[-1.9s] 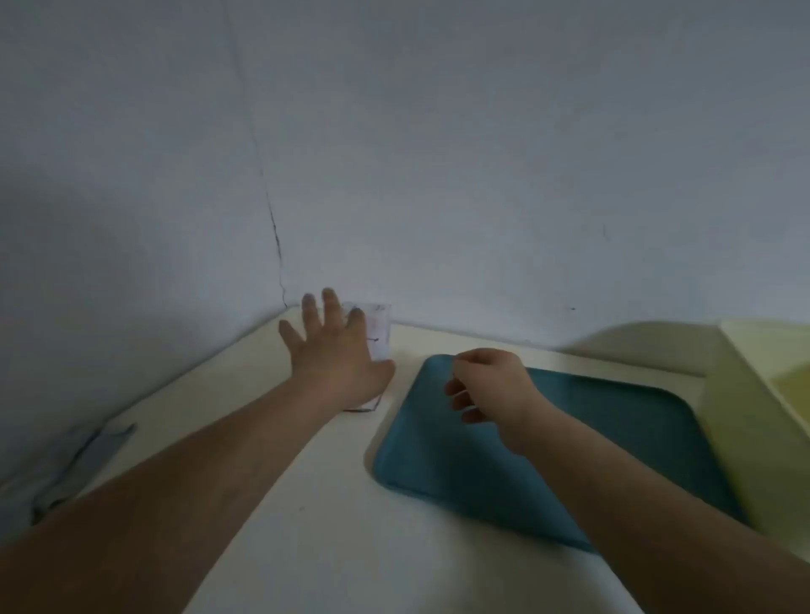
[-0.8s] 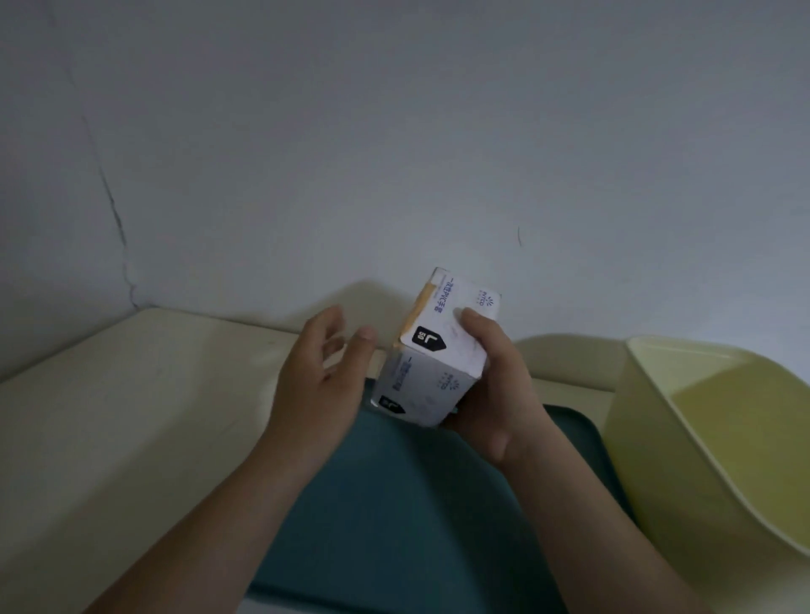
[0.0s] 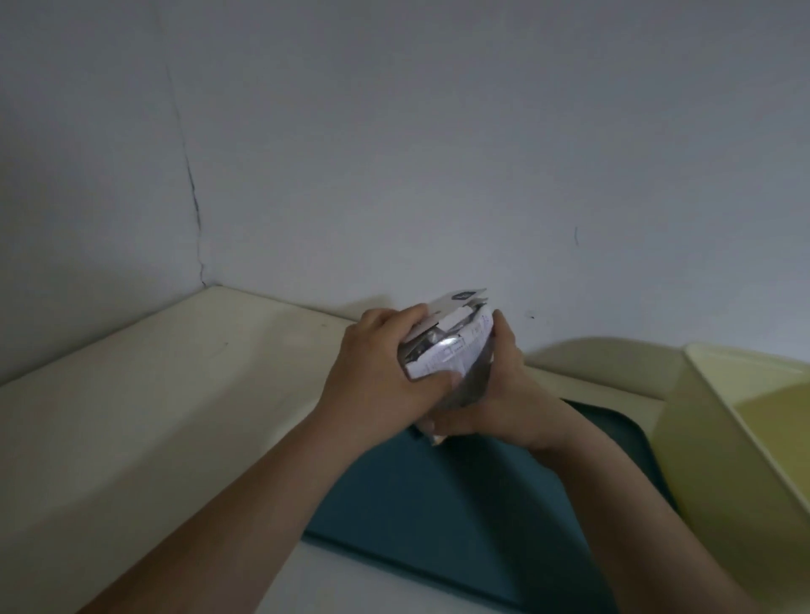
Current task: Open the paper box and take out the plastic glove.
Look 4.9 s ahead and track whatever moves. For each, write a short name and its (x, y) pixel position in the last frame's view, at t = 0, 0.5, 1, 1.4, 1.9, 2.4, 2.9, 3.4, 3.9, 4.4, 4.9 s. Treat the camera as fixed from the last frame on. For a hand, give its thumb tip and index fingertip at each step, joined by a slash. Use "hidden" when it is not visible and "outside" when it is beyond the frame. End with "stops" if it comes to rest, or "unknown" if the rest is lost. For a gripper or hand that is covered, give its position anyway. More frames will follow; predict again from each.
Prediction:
white paper box: (449, 354) (461, 351) (479, 333) (468, 357) (441, 382) (477, 370) (554, 311) (603, 287) (617, 320) (630, 338) (658, 338)
small bunch of clear plastic gloves: hidden (464, 346) (466, 335) (450, 336) (418, 367) (427, 353) (439, 437) (430, 463) stops
left hand: (458, 371)/(426, 302) (375, 300)/(368, 290) (393, 273)/(403, 297) (451, 369)/(446, 308) (449, 388)/(446, 366) (455, 366)/(453, 355) (438, 455)/(431, 440) (488, 379)/(530, 343) (554, 355)/(561, 265) (567, 359)/(593, 350) (597, 364)/(627, 341)
right hand: (417, 428)/(461, 324) (436, 418)/(488, 301) (448, 398)/(513, 295) (444, 418)/(490, 295) (422, 460)/(430, 315) (462, 389)/(505, 299) (514, 318)/(612, 246) (545, 287)/(668, 229) (567, 317)/(656, 225) (658, 261)/(648, 259) (666, 253)/(600, 304)

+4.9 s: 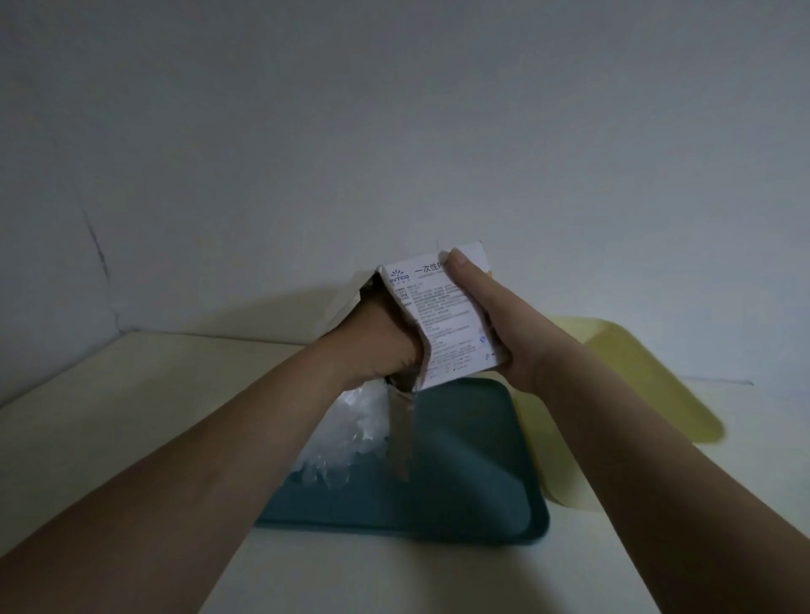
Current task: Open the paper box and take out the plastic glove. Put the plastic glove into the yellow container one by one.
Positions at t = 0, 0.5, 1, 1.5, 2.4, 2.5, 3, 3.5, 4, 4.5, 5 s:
white paper box: (443, 317) (480, 284) (499, 254) (435, 272) (398, 253) (379, 251) (198, 348) (189, 390) stops
small bunch of clear plastic gloves: (344, 433) (344, 433) (344, 433) (344, 433) (344, 433) (344, 433) (344, 433) (301, 437) (340, 402) (320, 400) hidden
large bunch of clear plastic gloves: hidden (415, 389) (453, 413) (422, 419) (422, 419) (422, 419) (422, 419) (430, 410) (422, 390) (446, 405) (446, 405)
left hand: (434, 341)/(445, 321) (395, 416)/(404, 375) (434, 441)/(432, 341) (415, 282)/(426, 231) (397, 318)/(384, 226) (382, 303)/(372, 240) (202, 397)/(212, 343) (337, 394)/(325, 355) (344, 395)/(349, 370) (451, 396)/(440, 386) (412, 334)/(401, 366)
right hand: (445, 261)/(421, 299) (478, 237)/(483, 256) (518, 209)/(509, 237) (469, 228)/(426, 271) (452, 209)/(413, 245) (434, 225)/(390, 252) (249, 367)/(265, 351) (356, 453)/(376, 361) (368, 409)/(376, 343) (432, 328)/(418, 323) (419, 364)/(423, 333)

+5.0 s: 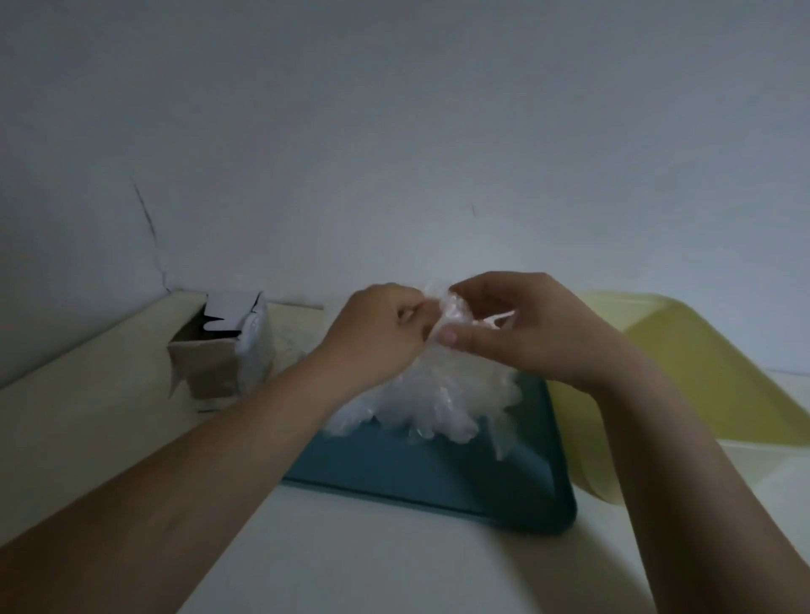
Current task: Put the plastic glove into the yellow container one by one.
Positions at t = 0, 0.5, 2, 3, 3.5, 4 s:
clear plastic glove: (440, 342) (398, 381) (395, 314) (407, 268) (489, 272) (464, 393)
left hand: (435, 301)/(422, 335) (395, 292)/(403, 313) (353, 225)/(342, 225) (354, 228)/(352, 226) (360, 287)/(357, 286) (413, 412)/(407, 423)
right hand: (436, 332)/(445, 300) (492, 337)/(494, 279) (447, 395)/(454, 396) (406, 241)/(450, 217) (534, 210)/(521, 218) (466, 322)/(461, 346)

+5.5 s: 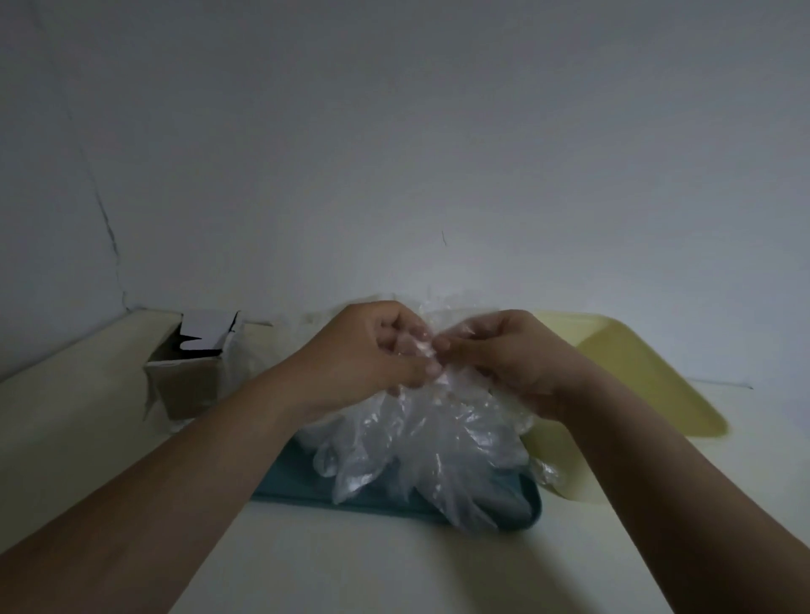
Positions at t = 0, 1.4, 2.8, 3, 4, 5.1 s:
clear plastic glove: (437, 418) (455, 365) (420, 330) (479, 348) (607, 404) hidden
clear plastic glove: (481, 487) (481, 487) (481, 487) (481, 487) (481, 487) (442, 435)
left hand: (433, 372)/(425, 342) (393, 369)/(392, 388) (404, 272)/(404, 279) (456, 259)/(455, 269) (533, 327)/(504, 303) (420, 441)/(420, 429)
right hand: (442, 347)/(439, 355) (471, 302)/(446, 315) (451, 285)/(459, 283) (501, 284)/(484, 302) (572, 363)/(582, 356) (458, 379)/(448, 358)

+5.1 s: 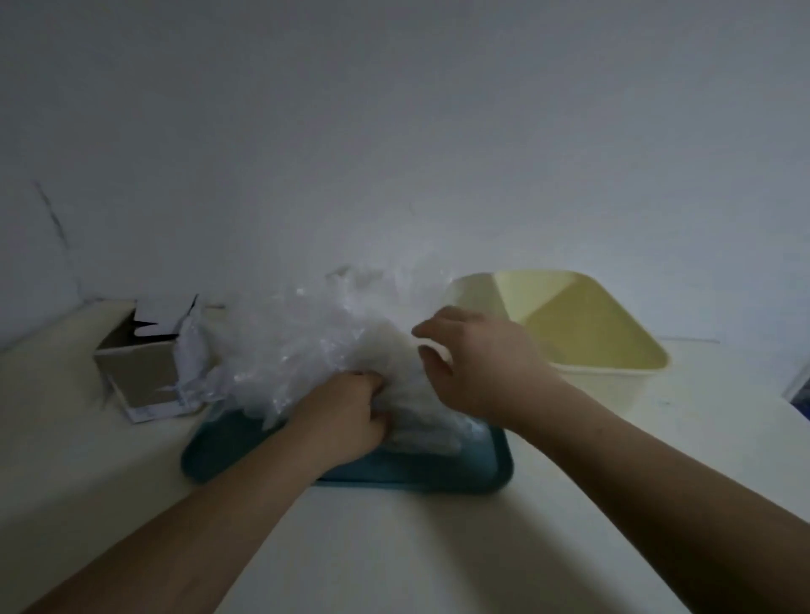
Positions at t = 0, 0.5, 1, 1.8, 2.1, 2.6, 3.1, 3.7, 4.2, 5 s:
clear plastic glove: (411, 405) (396, 396) (420, 360) (393, 358) (395, 335) (435, 349) (423, 367) (418, 351) (354, 285) (449, 369)
left hand: (391, 413)/(392, 402) (394, 339)/(378, 372) (393, 340)/(387, 300) (333, 300)/(330, 310) (346, 292)/(345, 315) (380, 373)/(391, 371) (415, 291)/(405, 281) (376, 283)/(390, 290) (226, 186)/(262, 198) (430, 321)/(442, 342)
right hand: (423, 347)/(414, 327) (378, 436)/(375, 330) (435, 329)/(419, 341) (451, 322)/(433, 331) (429, 284)/(433, 326) (462, 280)/(455, 307) (438, 305)/(428, 316) (450, 273)/(430, 303) (456, 272)/(452, 298) (453, 259)/(447, 279)

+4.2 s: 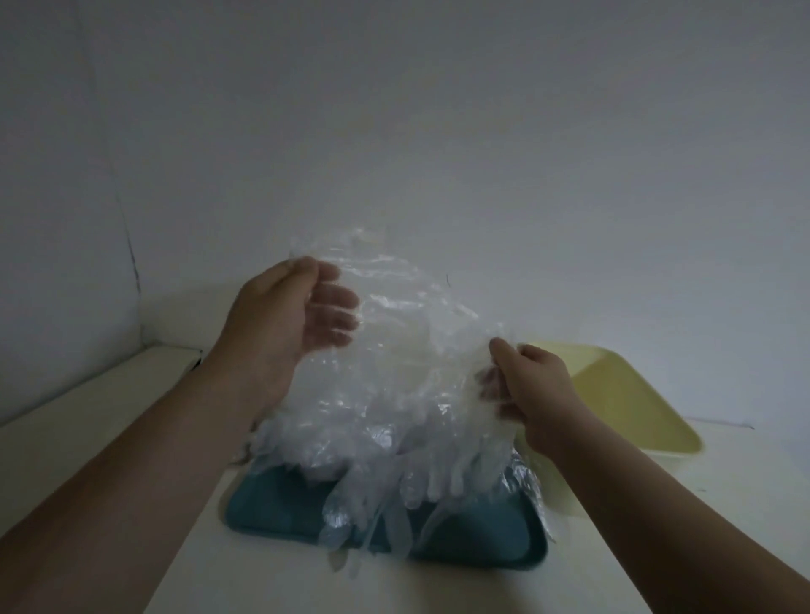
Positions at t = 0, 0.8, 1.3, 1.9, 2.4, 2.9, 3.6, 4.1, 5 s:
clear plastic glove: (405, 354) (491, 440) (465, 420) (461, 417) (465, 404) (476, 426) (472, 420) (469, 403) (481, 381)
left hand: (312, 269)/(339, 280) (479, 396)/(489, 416) (453, 361)/(451, 349) (460, 351)/(460, 366) (418, 311)/(434, 337) (435, 335)/(431, 322) (440, 336)/(433, 349) (461, 363)/(441, 380) (488, 337)/(476, 345)
right hand: (495, 347)/(490, 370) (494, 336)/(487, 353) (483, 343)/(460, 352) (480, 343)/(452, 351) (498, 343)/(473, 339) (499, 360)/(473, 354) (498, 358)/(479, 347) (503, 321)/(485, 318) (522, 288)/(496, 286)

